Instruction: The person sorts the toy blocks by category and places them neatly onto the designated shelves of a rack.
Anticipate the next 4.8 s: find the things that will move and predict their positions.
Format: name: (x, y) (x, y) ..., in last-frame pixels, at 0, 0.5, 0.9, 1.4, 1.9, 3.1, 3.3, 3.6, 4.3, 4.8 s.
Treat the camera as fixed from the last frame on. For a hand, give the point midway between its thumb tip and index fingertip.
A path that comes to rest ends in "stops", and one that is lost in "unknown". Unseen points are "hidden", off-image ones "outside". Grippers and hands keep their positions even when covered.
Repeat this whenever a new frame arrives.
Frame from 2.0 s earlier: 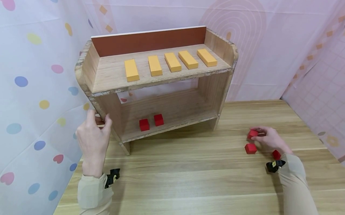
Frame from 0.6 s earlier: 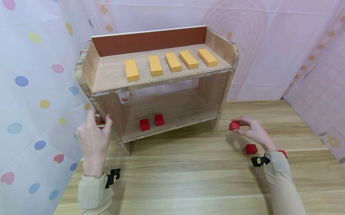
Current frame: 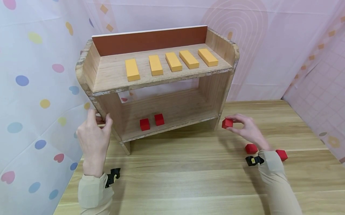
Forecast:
red cube block: (227, 124) (221, 122) (210, 119) (196, 119) (184, 119) (172, 118) stops
right hand: (218, 123) (212, 122) (201, 120) (187, 119) (173, 119) (168, 123) (168, 122) (169, 122) (192, 123) (217, 128)

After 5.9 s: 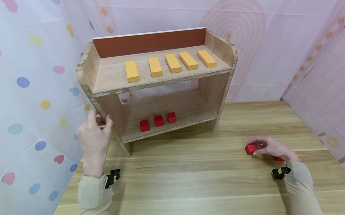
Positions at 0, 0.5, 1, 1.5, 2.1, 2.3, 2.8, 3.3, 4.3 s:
red cube block: (250, 149) (250, 149) (250, 148) (246, 141) (234, 132) (229, 130) (216, 124) (201, 120) (187, 119)
right hand: (242, 148) (242, 148) (241, 147) (237, 141) (225, 133) (220, 130) (208, 124) (193, 120) (178, 119)

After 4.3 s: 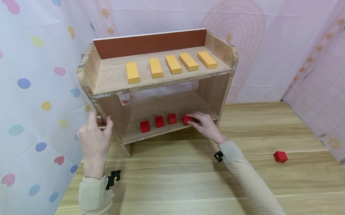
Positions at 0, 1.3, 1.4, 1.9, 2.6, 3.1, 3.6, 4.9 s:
red cube block: (280, 156) (280, 156) (280, 156) (280, 156) (280, 156) (280, 156) (280, 156) (262, 146)
right hand: (179, 120) (179, 121) (179, 121) (188, 122) (224, 124) (248, 134) (266, 149) (252, 143)

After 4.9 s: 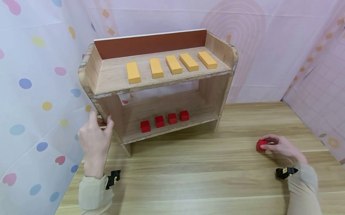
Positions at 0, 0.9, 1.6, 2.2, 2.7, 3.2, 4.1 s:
red cube block: (261, 146) (240, 130) (225, 122) (211, 119) (203, 117) (200, 117) (197, 113)
right hand: (252, 143) (229, 129) (215, 122) (201, 119) (193, 116) (192, 120) (189, 122)

